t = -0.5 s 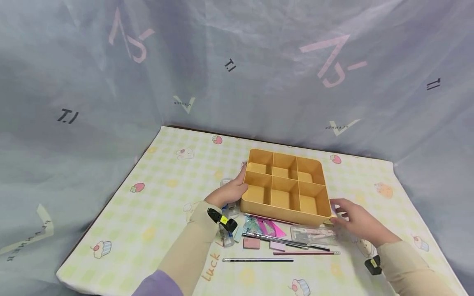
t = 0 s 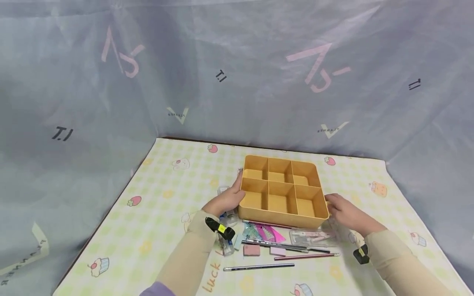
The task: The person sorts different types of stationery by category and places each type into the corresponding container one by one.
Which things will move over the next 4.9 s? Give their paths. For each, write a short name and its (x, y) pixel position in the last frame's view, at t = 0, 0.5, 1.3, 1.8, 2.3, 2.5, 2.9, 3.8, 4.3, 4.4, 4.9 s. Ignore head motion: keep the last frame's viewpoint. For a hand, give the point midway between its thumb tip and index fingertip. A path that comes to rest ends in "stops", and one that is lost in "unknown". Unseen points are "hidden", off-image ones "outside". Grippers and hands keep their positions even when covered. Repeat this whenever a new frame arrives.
yellow-topped pencil sharpener: (328, 209) (332, 203) (309, 198) (303, 200) (303, 199) (307, 201) stops
clear plastic ruler: hidden hidden hidden hidden hidden hidden (332, 209) (337, 213) (338, 174) (336, 177) (298, 191)
right hand: (324, 202) (326, 204) (305, 199) (300, 202) (301, 199) (314, 188) (341, 219) (351, 227) (348, 183) (341, 180) (306, 187)

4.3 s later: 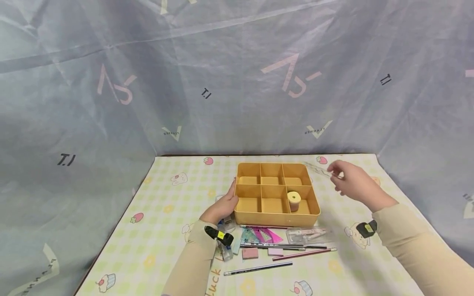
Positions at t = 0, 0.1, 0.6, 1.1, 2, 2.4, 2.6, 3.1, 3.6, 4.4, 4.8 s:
clear plastic ruler: (320, 170) (317, 173) (283, 189) (278, 204) (280, 205) (281, 205) stops
clear compass case: (310, 236) (310, 236) (310, 236) (310, 236) (310, 236) (310, 236) (310, 236) (310, 236) (310, 236) (318, 228) (336, 212)
right hand: (330, 177) (321, 175) (290, 185) (288, 196) (283, 214) (285, 214) (285, 214) (292, 211) (331, 222) (333, 224) (349, 195)

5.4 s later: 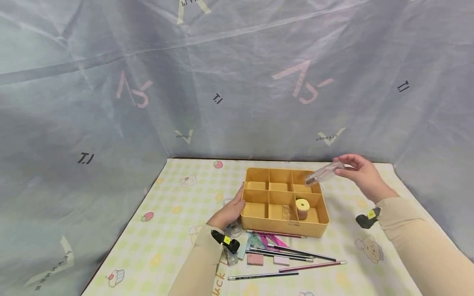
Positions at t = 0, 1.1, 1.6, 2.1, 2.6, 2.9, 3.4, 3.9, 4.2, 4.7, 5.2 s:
clear compass case: (324, 173) (309, 178) stops
black pencil: (303, 253) (303, 253) (303, 253) (300, 251) (299, 248) (305, 237) (290, 212) (268, 195) (263, 204) (266, 212) (267, 214)
right hand: (337, 166) (325, 168) (335, 207) (324, 254) (324, 254) (325, 241) (303, 207) (271, 193) (265, 198) (268, 216) (268, 226)

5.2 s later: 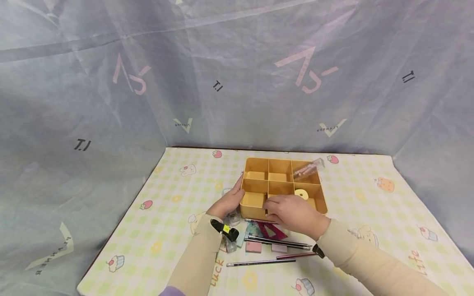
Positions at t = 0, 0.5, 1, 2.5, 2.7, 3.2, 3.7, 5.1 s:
red pencil: (301, 255) (301, 255) (301, 255) (275, 176) (266, 180) (262, 190) (263, 203) (263, 204)
right hand: (267, 216) (285, 208) (304, 244) (276, 175) (268, 179) (263, 188) (263, 205) (276, 246)

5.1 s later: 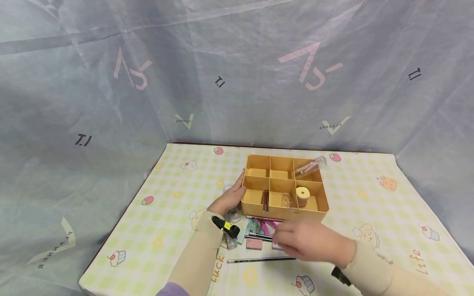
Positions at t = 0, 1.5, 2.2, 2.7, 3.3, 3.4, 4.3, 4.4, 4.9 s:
dark blue pencil: (261, 260) (284, 199) (265, 183) (261, 190) (259, 201) stops
right hand: (277, 244) (303, 182) (271, 178) (266, 185) (261, 210) (261, 211) (283, 200) (285, 209) (290, 247)

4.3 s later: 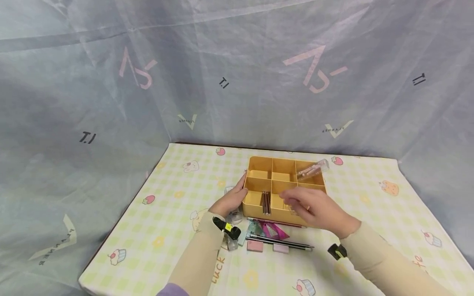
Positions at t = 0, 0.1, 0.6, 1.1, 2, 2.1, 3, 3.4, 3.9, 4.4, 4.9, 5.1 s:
dark striped pencil: (281, 241) (281, 241) (281, 241) (277, 241) (287, 189) (283, 175) (266, 176) (265, 178) (259, 199) (261, 203) stops
right hand: (286, 202) (288, 211) (292, 249) (293, 243) (287, 208) (282, 194) (267, 174) (265, 177) (261, 201) (264, 196) (287, 215) (290, 216)

